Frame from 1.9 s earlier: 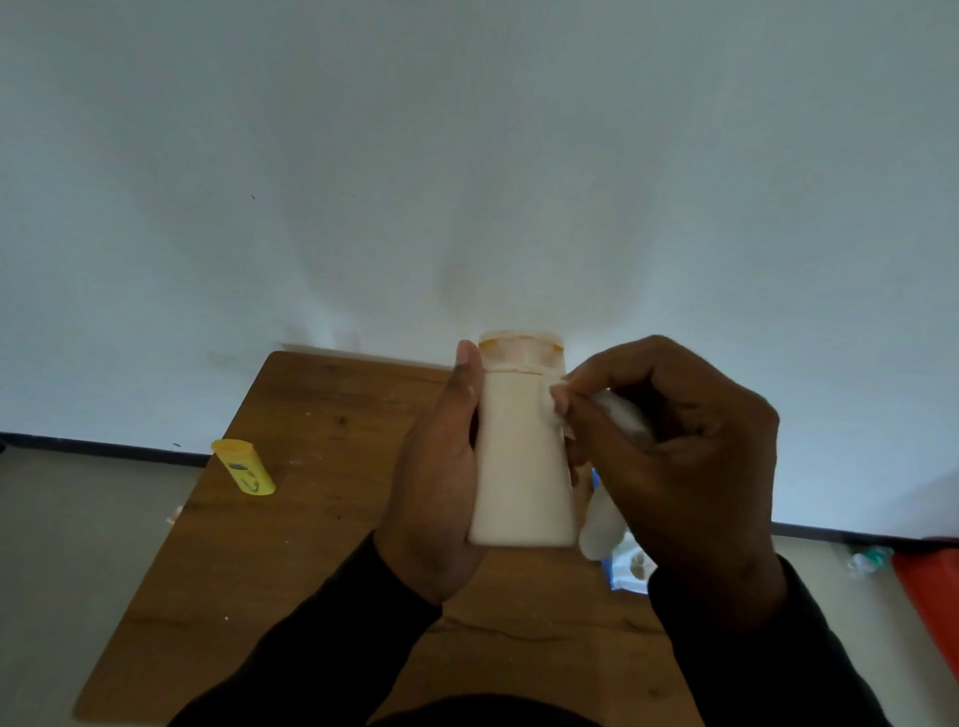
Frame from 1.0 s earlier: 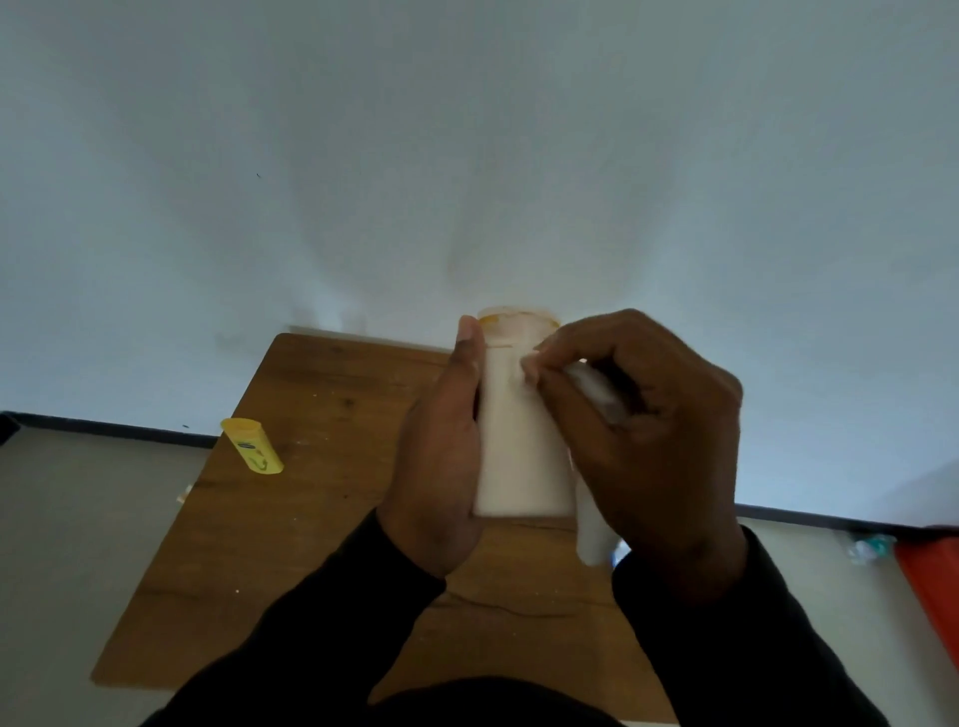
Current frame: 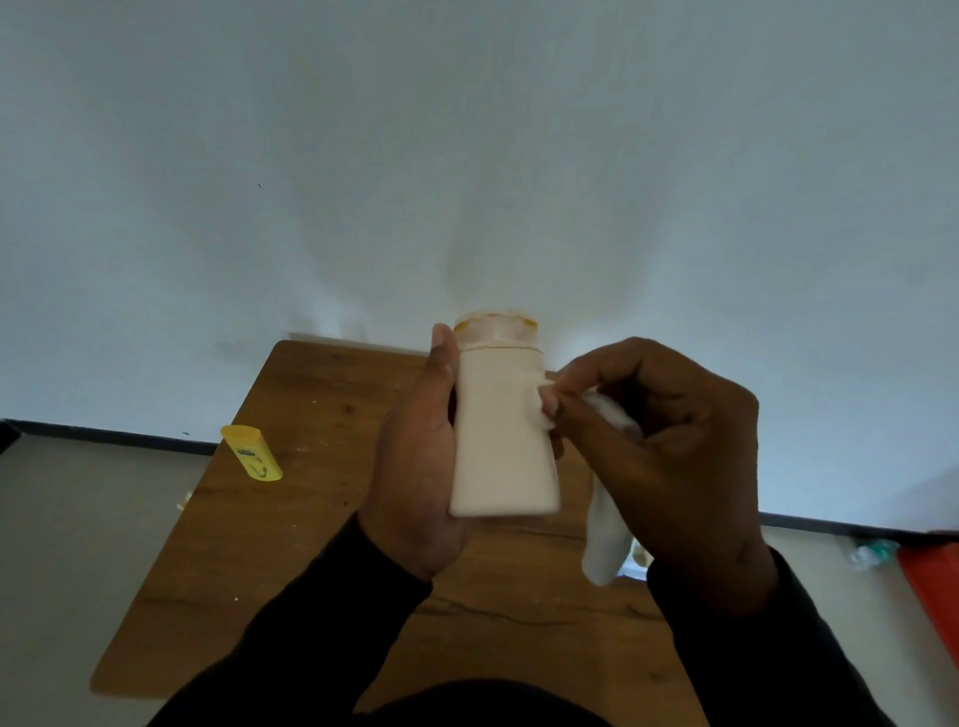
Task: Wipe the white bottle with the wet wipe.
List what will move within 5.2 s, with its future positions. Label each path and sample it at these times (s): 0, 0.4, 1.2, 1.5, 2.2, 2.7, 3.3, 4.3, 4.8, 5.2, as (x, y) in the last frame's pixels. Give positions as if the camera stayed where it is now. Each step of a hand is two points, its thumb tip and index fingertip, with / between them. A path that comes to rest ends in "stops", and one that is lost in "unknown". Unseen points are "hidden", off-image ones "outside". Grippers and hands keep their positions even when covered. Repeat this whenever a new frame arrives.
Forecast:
white bottle: (502, 418) (489, 416) (481, 397) (479, 390) (476, 398) (515, 423) (501, 437) (461, 418) stops
white wet wipe: (607, 487) (581, 443) (565, 480) (572, 472) (542, 456) (579, 467) (572, 477) (538, 462) (554, 457) (564, 449)
left hand: (444, 339)/(527, 358) (441, 336)/(529, 359) (425, 321)/(508, 328) (423, 316)/(509, 328) (423, 322)/(497, 335) (484, 345)/(535, 362) (496, 336)/(554, 381) (428, 375)/(493, 388) (425, 371)/(471, 382) (420, 374)/(466, 381)
right hand: (547, 399)/(565, 397) (516, 430)/(529, 427) (502, 390)/(519, 391) (519, 393)/(536, 389) (477, 453)/(493, 439) (524, 371)/(538, 374) (518, 401)/(533, 398) (515, 426)/(528, 428) (505, 429)/(517, 430) (514, 423)/(528, 421)

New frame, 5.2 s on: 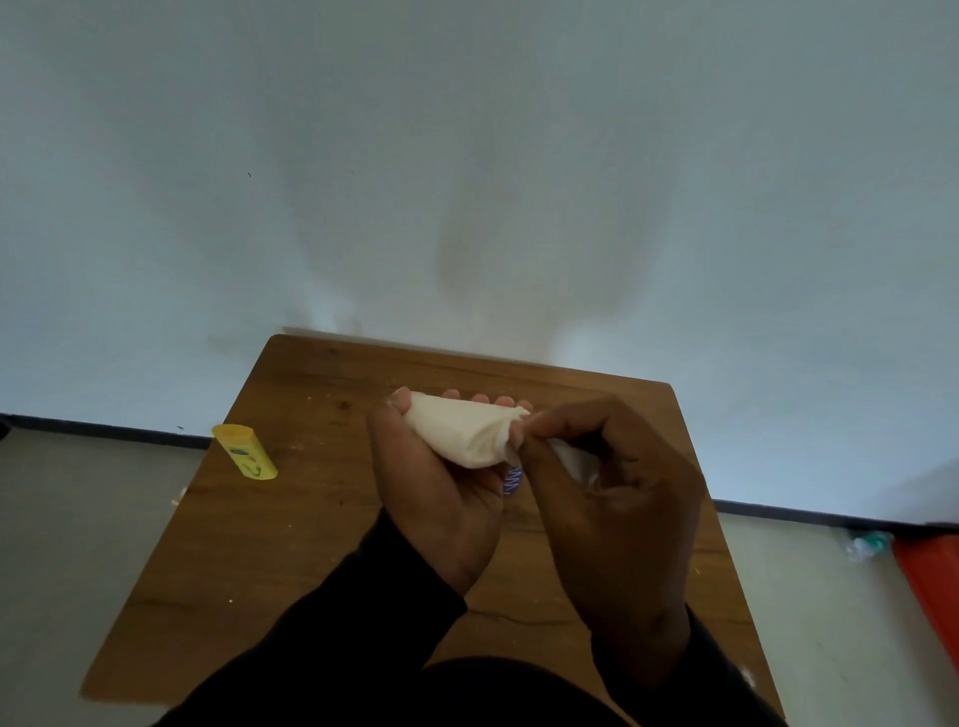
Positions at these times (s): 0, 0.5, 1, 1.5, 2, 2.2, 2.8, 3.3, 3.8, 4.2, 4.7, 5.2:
white bottle: (462, 427) (460, 422) (457, 418) (498, 457) (526, 436) (523, 451) (543, 465) (522, 468) (525, 474) (518, 463) (517, 470) (522, 478)
white wet wipe: (569, 462) (532, 484) (525, 487) (583, 478) (620, 486) (630, 471) (661, 474) (606, 510) (613, 537) (597, 540) (594, 453) (575, 530)
left hand: (416, 379)/(465, 386) (419, 375)/(467, 382) (416, 370)/(464, 376) (522, 406)/(552, 367) (577, 456)/(575, 406) (588, 464)/(594, 429) (591, 477)/(596, 431) (613, 474)/(608, 466) (584, 475)/(587, 455) (576, 465)/(571, 450) (584, 451)/(598, 424) (581, 458)/(587, 436)
right hand: (517, 433)/(532, 432) (483, 458)/(496, 465) (487, 446)/(493, 457) (595, 402)/(606, 389) (606, 398)/(622, 388) (576, 440)/(590, 431) (629, 407)/(641, 405) (552, 475)/(558, 479) (571, 412)/(574, 415) (578, 411)/(586, 415) (537, 423)/(548, 426) (533, 420)/(541, 418)

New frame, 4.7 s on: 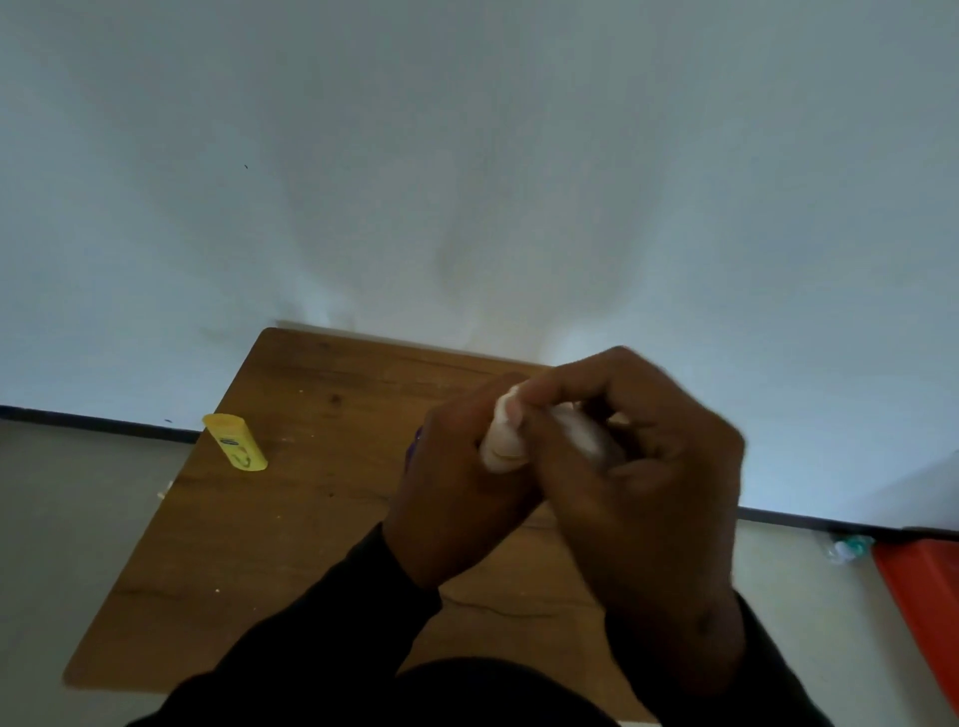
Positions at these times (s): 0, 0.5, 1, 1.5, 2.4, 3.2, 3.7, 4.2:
white bottle: (503, 448) (509, 458) (514, 450) (475, 429) (342, 452) (335, 453) (334, 451) (342, 457)
white wet wipe: (577, 433) (558, 506) (564, 501) (567, 453) (388, 564) (361, 550) (366, 546) (391, 559)
left hand: (568, 433)/(582, 406) (566, 441)/(572, 419) (566, 449)/(557, 423) (525, 409)/(520, 377) (361, 457)/(349, 432) (348, 458)/(338, 438) (348, 464)/(330, 422) (356, 434)/(341, 418)
right hand: (524, 405)/(534, 406) (520, 402)/(527, 398) (570, 375)/(575, 380) (549, 368)/(558, 364) (357, 508)/(357, 474) (339, 514)/(347, 463) (345, 506)/(357, 463) (369, 518)/(368, 483)

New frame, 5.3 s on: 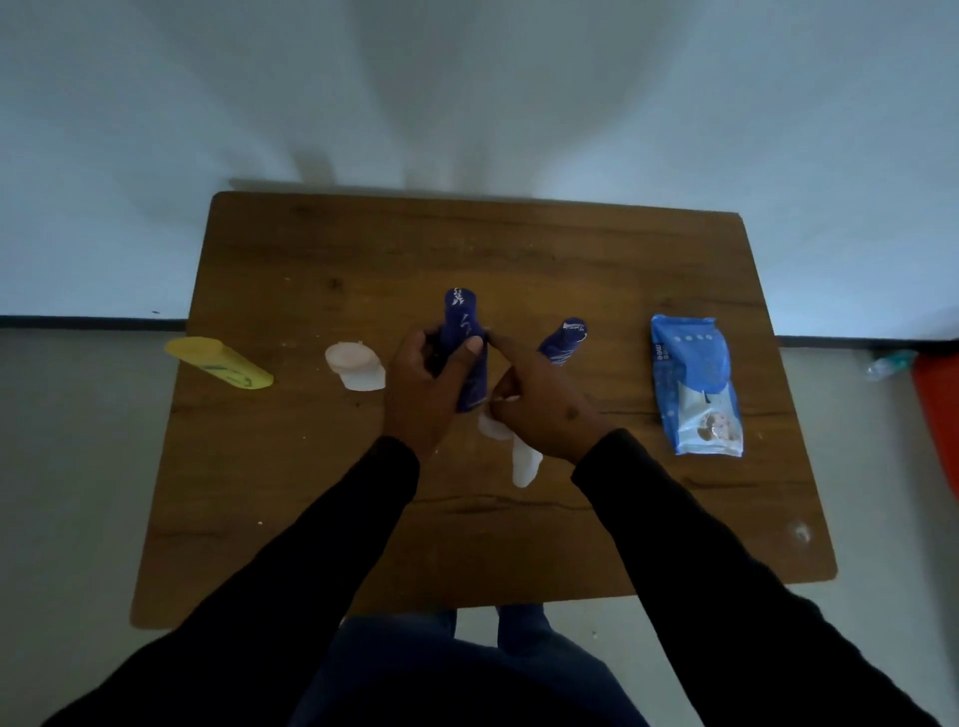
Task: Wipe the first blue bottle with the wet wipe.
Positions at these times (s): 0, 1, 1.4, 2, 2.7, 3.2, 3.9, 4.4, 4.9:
white wet wipe: (518, 450) outside outside outside outside outside outside outside outside
blue bottle with white scribbles: (462, 349) (832, 488) (958, 505) (940, 474) outside outside outside outside outside
left hand: (472, 342)/(460, 332) (849, 381)/outside outside outside outside unknown
right hand: (492, 400)/(483, 328) (926, 363)/(939, 345) outside outside outside outside outside outside outside

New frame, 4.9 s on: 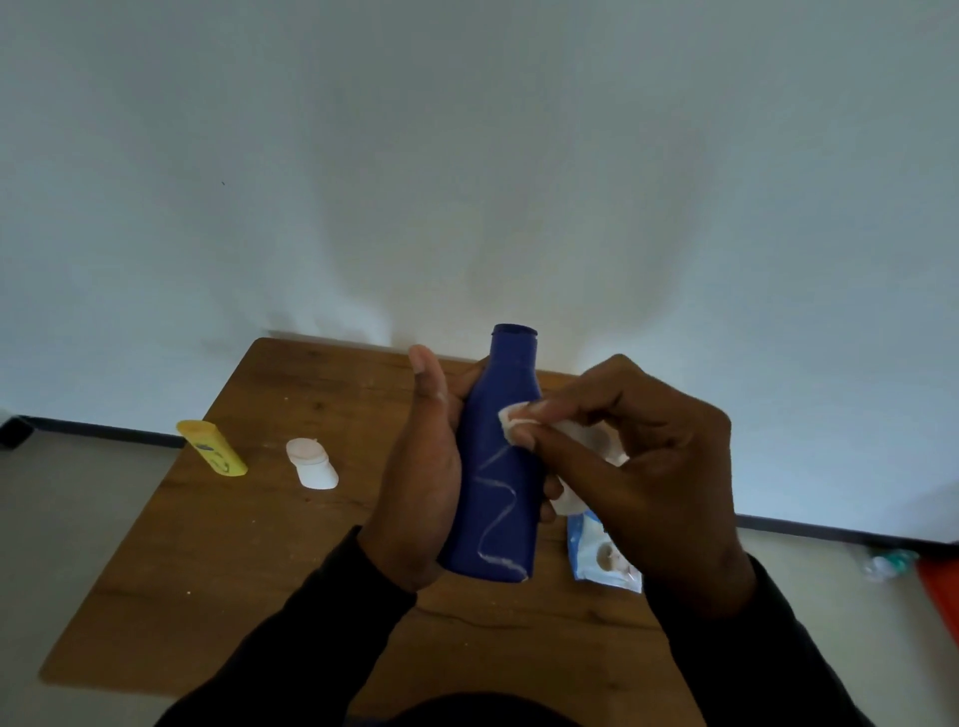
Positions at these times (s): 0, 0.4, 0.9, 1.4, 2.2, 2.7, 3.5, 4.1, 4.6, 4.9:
white wet wipe: (581, 450) (579, 452) (585, 480) (580, 474) (574, 495) (538, 457) (424, 452) (355, 414) (288, 407) (248, 407)
blue bottle with white scribbles: (499, 457) (502, 466) (503, 463) (485, 452) (484, 455) (455, 461) (358, 432) (285, 390) (241, 366) (212, 337)
left hand: (433, 359)/(559, 397) (437, 368)/(560, 403) (427, 361)/(563, 409) (403, 353)/(542, 382) (403, 360)/(535, 398) (379, 360)/(519, 397) (284, 346)/(426, 397) (204, 298)/(364, 352) (156, 275)/(317, 308) (110, 246)/(284, 276)
right hand: (528, 420)/(546, 407) (510, 420)/(531, 411) (536, 381)/(554, 374) (530, 421)/(543, 408) (513, 404)/(525, 396) (469, 406)/(481, 406) (390, 341)/(386, 346) (332, 310)/(330, 303) (260, 320)/(268, 311) (233, 311)/(240, 303)

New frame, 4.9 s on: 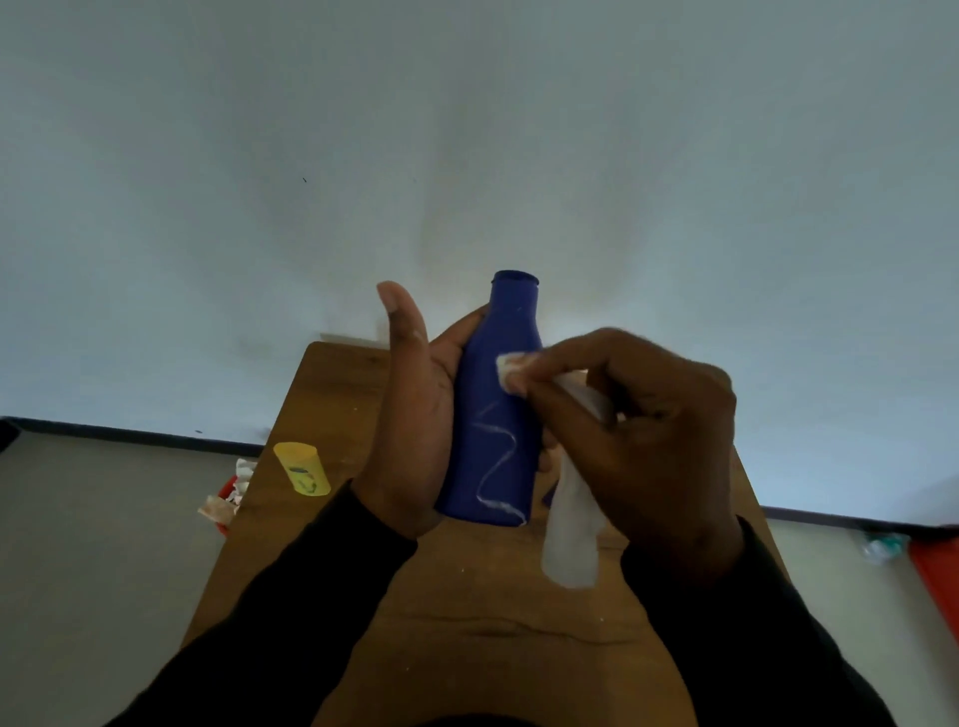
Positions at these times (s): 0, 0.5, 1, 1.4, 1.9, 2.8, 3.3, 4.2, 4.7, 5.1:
white wet wipe: (572, 487) (554, 464) (533, 501) (543, 459) (550, 494) (519, 564) (551, 473) (515, 610) (549, 532) (525, 539)
blue bottle with white scribbles: (496, 402) (465, 396) (452, 400) (459, 375) (469, 362) (462, 419) (472, 449) (441, 447) (437, 436) (419, 427)
left hand: (405, 304)/(548, 327) (364, 283)/(525, 315) (340, 294)/(512, 309) (335, 240)/(528, 266) (354, 228)/(535, 263) (340, 305)/(523, 294) (364, 326)/(547, 336) (324, 329)/(515, 339) (323, 308)/(520, 348) (303, 304)/(495, 334)
right hand: (528, 374)/(541, 367) (520, 368)/(533, 361) (491, 360)/(504, 357) (503, 338)/(520, 337) (504, 327)/(522, 326) (445, 405)/(455, 396) (534, 311)/(541, 317) (421, 450)/(427, 437) (489, 388)/(506, 385) (461, 448)/(476, 432)

